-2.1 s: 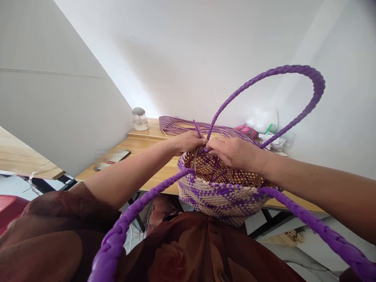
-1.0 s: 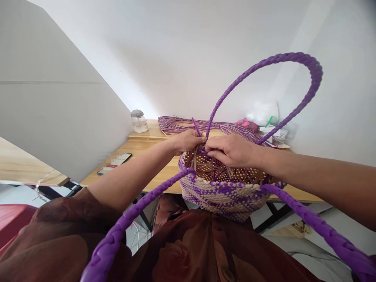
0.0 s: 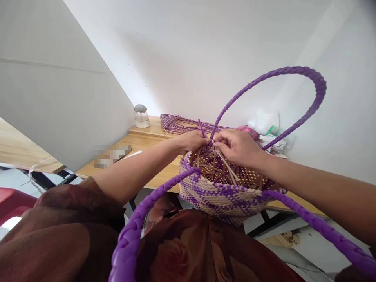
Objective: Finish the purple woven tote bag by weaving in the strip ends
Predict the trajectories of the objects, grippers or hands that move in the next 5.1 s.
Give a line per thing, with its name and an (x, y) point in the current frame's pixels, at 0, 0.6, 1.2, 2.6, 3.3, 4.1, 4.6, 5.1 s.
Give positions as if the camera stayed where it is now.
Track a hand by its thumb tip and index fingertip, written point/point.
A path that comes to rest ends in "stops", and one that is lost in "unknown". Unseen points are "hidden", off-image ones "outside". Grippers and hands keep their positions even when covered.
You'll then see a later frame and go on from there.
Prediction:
right hand: (216, 144)/(219, 147) (215, 147)/(217, 148) (215, 147)/(218, 148) (216, 146)/(222, 150) (216, 157)/(221, 160) (215, 146)/(220, 149) (213, 148)/(218, 151) (212, 147)/(215, 148)

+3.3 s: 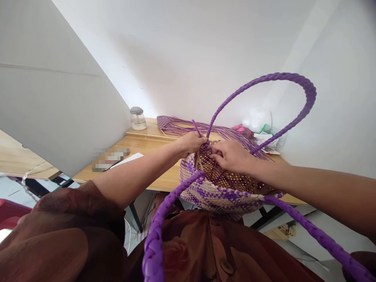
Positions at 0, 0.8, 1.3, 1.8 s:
right hand: (215, 155)/(219, 158) (213, 145)/(218, 148) (212, 146)/(216, 150) (210, 146)/(213, 147)

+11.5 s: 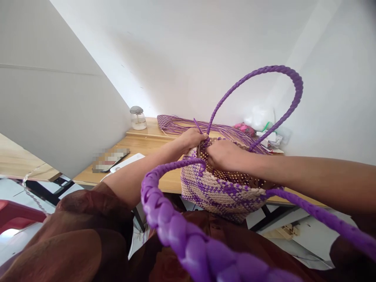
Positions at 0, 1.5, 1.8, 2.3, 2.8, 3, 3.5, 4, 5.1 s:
left hand: (207, 138)/(205, 143) (210, 145)/(209, 141) (208, 146)/(211, 140) (207, 145)/(212, 139) (208, 144)/(206, 139) (209, 145)/(205, 138) (209, 141)/(204, 137) (208, 142)/(208, 134) (213, 141)/(212, 141)
right hand: (210, 158)/(212, 160) (210, 136)/(206, 141) (214, 143)/(219, 145) (218, 141)/(215, 140) (215, 137)/(204, 138) (220, 136)/(215, 138) (223, 135)/(223, 136) (216, 149)/(223, 152) (224, 135)/(221, 136)

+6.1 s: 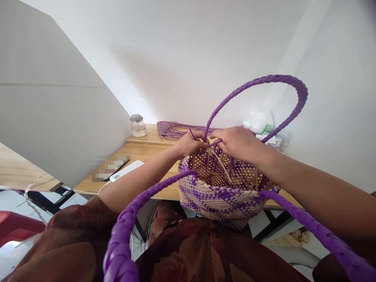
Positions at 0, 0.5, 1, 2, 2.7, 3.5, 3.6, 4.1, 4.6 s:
right hand: (220, 141)/(214, 142) (209, 135)/(211, 138) (217, 140)/(217, 144) (222, 155)/(220, 156) (217, 165)/(217, 167) (210, 144)/(211, 145) stops

